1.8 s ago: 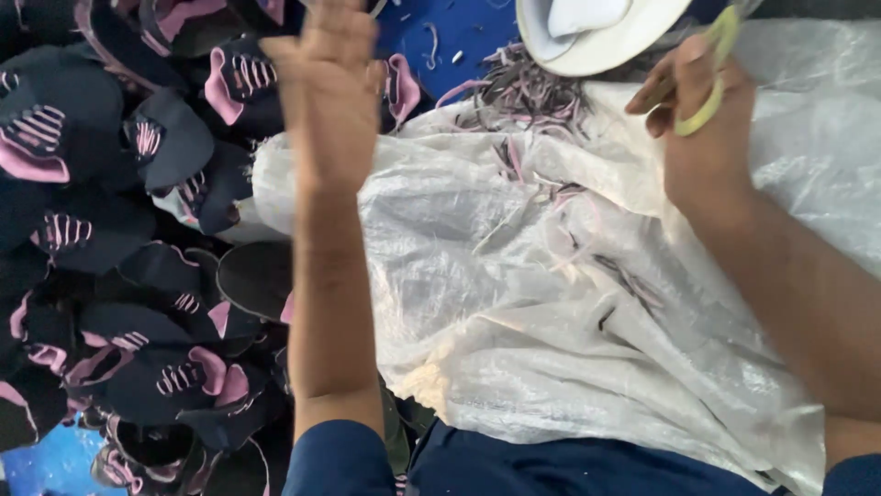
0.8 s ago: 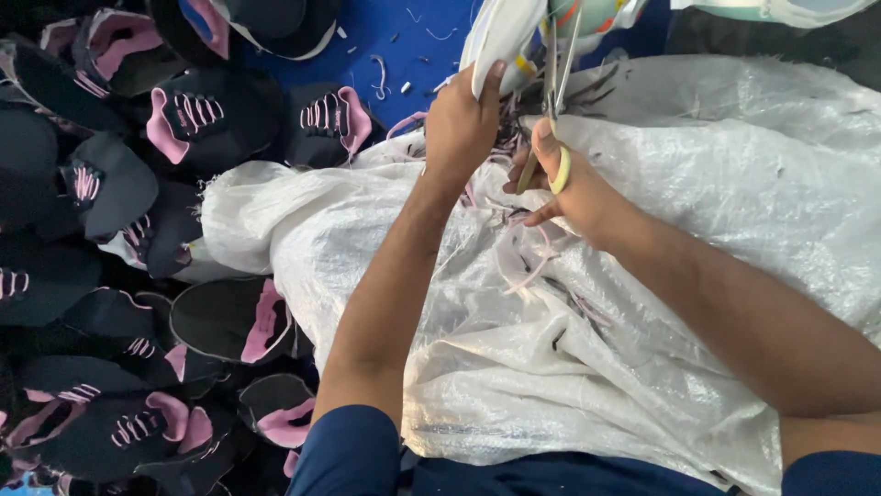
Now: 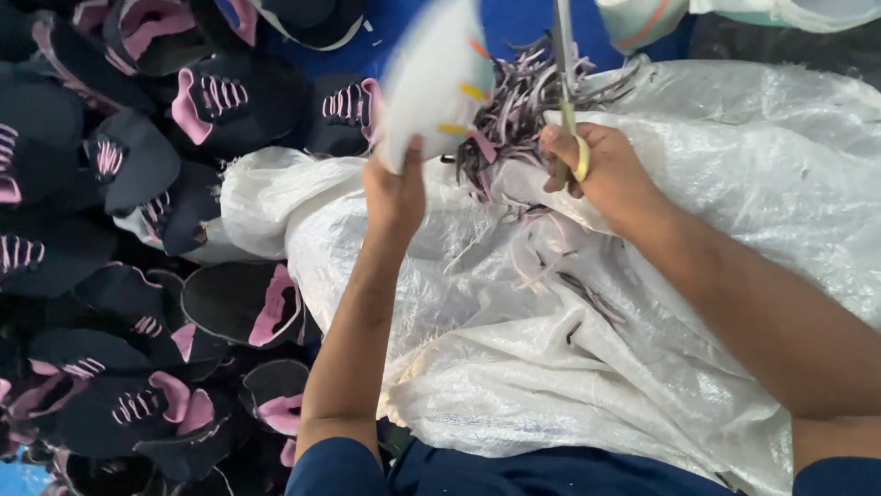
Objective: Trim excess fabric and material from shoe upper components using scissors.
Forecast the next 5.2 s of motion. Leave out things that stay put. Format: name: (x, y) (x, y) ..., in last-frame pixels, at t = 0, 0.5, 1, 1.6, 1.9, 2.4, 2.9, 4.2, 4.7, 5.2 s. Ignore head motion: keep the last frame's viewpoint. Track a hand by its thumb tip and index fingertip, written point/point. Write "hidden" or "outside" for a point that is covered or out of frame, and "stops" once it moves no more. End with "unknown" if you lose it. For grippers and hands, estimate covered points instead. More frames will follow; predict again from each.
scissors with yellow-green handles: (569, 96) (519, 135) (519, 170) (567, 121) (528, 129) (537, 134) (527, 155) (504, 196) (508, 188) (508, 181)
white and mint shoe upper with orange stripes: (438, 80) (409, 193) (414, 192) (373, 172) (446, 176) (435, 187) (395, 176) (410, 173) stops
left hand: (420, 139)/(417, 117) (370, 191)/(394, 175) (374, 187)/(407, 173) (399, 212)/(395, 192) (473, 230)/(485, 237) (384, 228)/(423, 193) (388, 191)/(405, 174) (401, 188)/(396, 176) stops
right hand: (548, 133)/(548, 164) (519, 180)/(553, 144) (560, 185)/(558, 162) (558, 163)/(571, 147) (524, 190)/(481, 126) (521, 212)/(496, 165) (522, 205)/(549, 172) (515, 235)/(551, 201) (516, 227)/(553, 195) (526, 219)/(554, 187)

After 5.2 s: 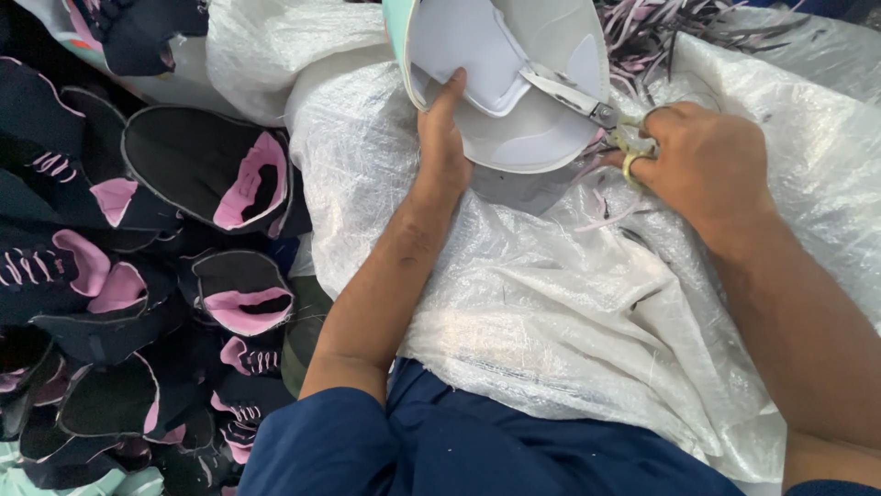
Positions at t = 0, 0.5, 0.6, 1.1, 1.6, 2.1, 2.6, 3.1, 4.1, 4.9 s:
scissors with yellow-green handles: (603, 116) (601, 113) (603, 112) (591, 131) (591, 129) (586, 126) (642, 87) (614, 108) (846, 78) (774, 68)
white and mint shoe upper with orange stripes: (498, 66) (505, 72) (506, 74) (497, 65) (494, 60) (493, 57) (487, 55) (400, 30) (663, 59) (609, 72)
left hand: (461, 77)/(446, 57) (465, 79)/(456, 60) (467, 80)/(457, 59) (471, 80)/(453, 57) (478, 87)/(456, 59) (478, 86)/(456, 55) (469, 79)/(450, 60) (389, 92)/(375, 64) (572, 145)/(579, 156) (590, 140)/(581, 147)
right hand: (607, 168)/(657, 140) (617, 157)/(657, 136) (619, 158)/(657, 135) (597, 177)/(644, 146) (602, 174)/(642, 144) (609, 171)/(636, 150) (618, 131)/(658, 125) (616, 146)/(657, 130) (759, 81)/(766, 34) (689, 113)/(696, 70)

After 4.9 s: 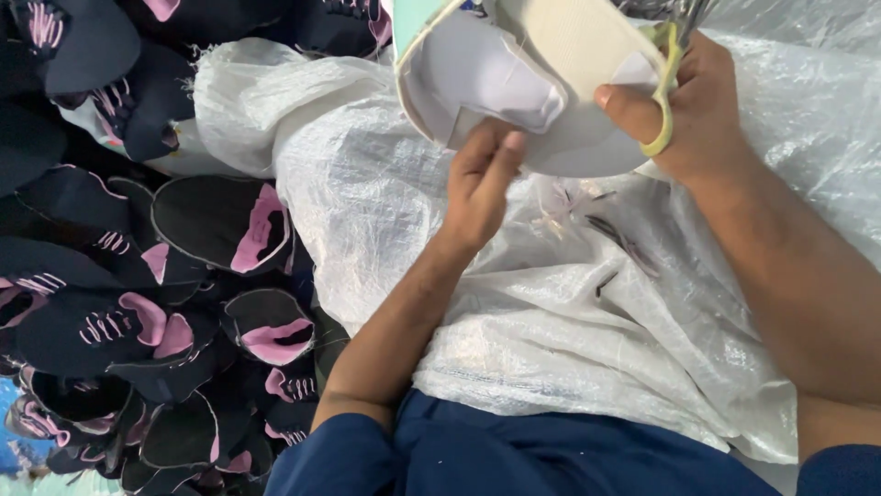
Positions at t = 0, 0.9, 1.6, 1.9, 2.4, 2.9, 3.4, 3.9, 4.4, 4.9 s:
scissors with yellow-green handles: (677, 39) (658, 46) (697, 41) (637, 50) (601, 62) (607, 66) (545, 100) (573, 103) (571, 106) (547, 105)
white and mint shoe upper with orange stripes: (530, 76) (536, 87) (546, 90) (515, 138) (461, 197) (483, 185) (456, 192) (462, 185) (452, 174) (471, 182)
left hand: (531, 139)/(529, 147) (537, 142)/(497, 81) (368, 106)/(361, 84) (438, 116)/(434, 85) (450, 129)/(446, 87) (471, 133)/(468, 79) (451, 138)/(452, 92) (438, 148)/(442, 112) (412, 196)/(419, 166) (405, 201)/(414, 174)
right hand: (609, 98)/(608, 56) (603, 107)/(609, 78) (620, 82)/(608, 35) (593, 111)/(580, 89) (575, 104)/(590, 102) (573, 117)/(588, 107) (552, 156)/(561, 143) (613, 142)/(631, 93) (578, 145)/(609, 127) (564, 159)/(598, 116)

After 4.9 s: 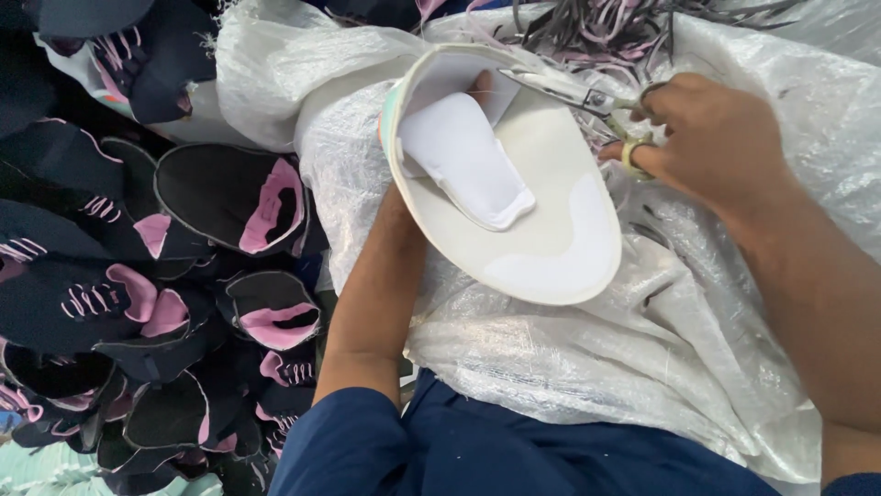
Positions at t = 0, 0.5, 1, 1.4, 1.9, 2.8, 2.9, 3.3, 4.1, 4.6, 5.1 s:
scissors with yellow-green handles: (595, 102) (587, 110) (588, 116) (582, 121) (580, 116) (578, 116) (582, 114) (578, 111) (590, 108) (646, 73) (609, 85)
white and mint shoe upper with orange stripes: (498, 176) (486, 176) (465, 170) (456, 172) (461, 190) (442, 208) (440, 199) (429, 199) (430, 127) (409, 65) (419, 64)
left hand: (428, 191)/(439, 163) (432, 181)/(446, 158) (443, 181)/(460, 161) (442, 180)/(461, 163) (448, 185)/(470, 174) (444, 193)/(471, 189) (444, 191)/(471, 189) (436, 191)/(467, 194) (502, 83)/(538, 101) (483, 69)/(524, 92) (491, 92)/(532, 103)
right hand: (607, 161)/(649, 118) (590, 176)/(633, 139) (593, 172)/(622, 158) (581, 192)/(630, 171) (585, 172)/(619, 148) (583, 168)/(617, 149) (584, 169)/(618, 148) (614, 158)/(623, 141) (584, 165)/(622, 142) (616, 113)/(646, 117) (595, 137)/(645, 123)

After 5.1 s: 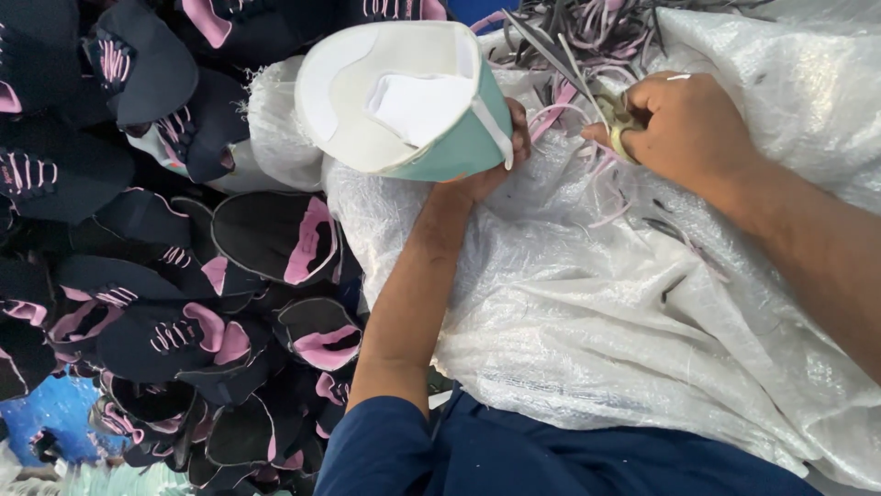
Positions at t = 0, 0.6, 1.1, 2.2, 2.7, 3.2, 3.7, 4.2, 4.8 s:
scissors with yellow-green handles: (592, 91) (604, 83) (596, 86) (606, 83) (610, 76) (606, 73) (596, 79) (588, 87) (673, 28)
white and mint shoe upper with orange stripes: (406, 102) (394, 83) (443, 93) (421, 102) (521, 132) (502, 157) (500, 163) (486, 166) (478, 40)
left hand: (474, 116)/(518, 119) (469, 114)/(507, 102) (451, 149)/(482, 134) (424, 187)/(446, 166) (429, 176)/(445, 154) (421, 172)/(433, 148) (420, 167)/(426, 143) (437, 93)/(438, 69) (438, 82)/(433, 68)
right hand: (584, 143)/(636, 121) (586, 145)/(632, 113) (588, 136)/(634, 124) (595, 129)/(627, 116) (602, 123)/(654, 112) (621, 130)/(664, 89) (642, 115)/(656, 73) (637, 128)/(650, 101) (641, 73)/(672, 86)

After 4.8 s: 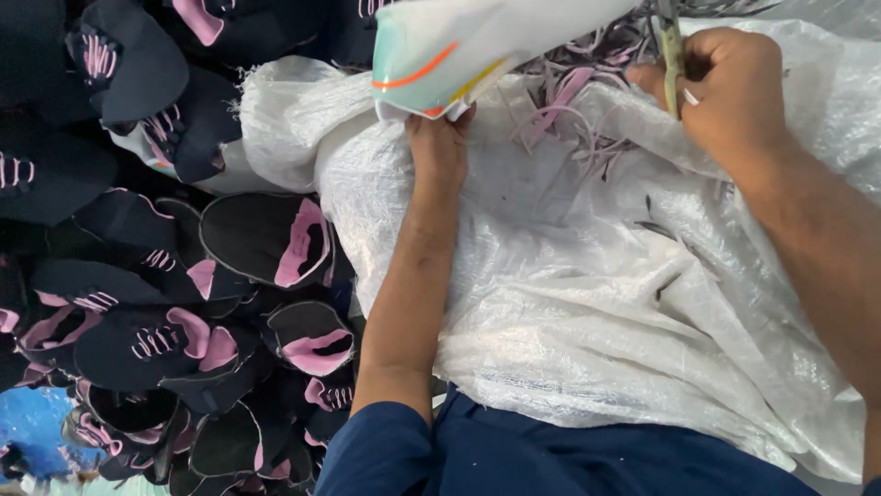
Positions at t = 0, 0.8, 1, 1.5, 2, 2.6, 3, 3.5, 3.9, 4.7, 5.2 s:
scissors with yellow-green handles: (669, 34) (654, 32) (627, 40) (616, 49) (626, 48) (607, 66) (596, 79) (612, 58) (600, 154) (655, 56) (848, 20)
white and mint shoe upper with orange stripes: (475, 44) (445, 56) (464, 59) (496, 79) (438, 45) (403, 38) (397, 61) (505, 190) (481, 228) (497, 215) (462, 85)
left hand: (434, 84)/(430, 71) (441, 93)/(441, 79) (455, 96)/(443, 79) (476, 89)/(434, 60) (473, 88)/(418, 76) (427, 84)/(474, 74) (438, 97)/(455, 137) (451, 103)/(472, 108) (438, 112)/(460, 109) (393, 100)/(409, 77) (378, 29)/outside
right hand: (638, 79)/(667, 92) (619, 92)/(686, 60) (634, 112)/(696, 73) (648, 102)/(688, 74) (622, 101)/(676, 87) (614, 114)/(668, 99) (614, 120)/(663, 102) (617, 115)/(659, 95) (614, 214)/(623, 179) (637, 119)/(661, 107) outside/(813, 16)

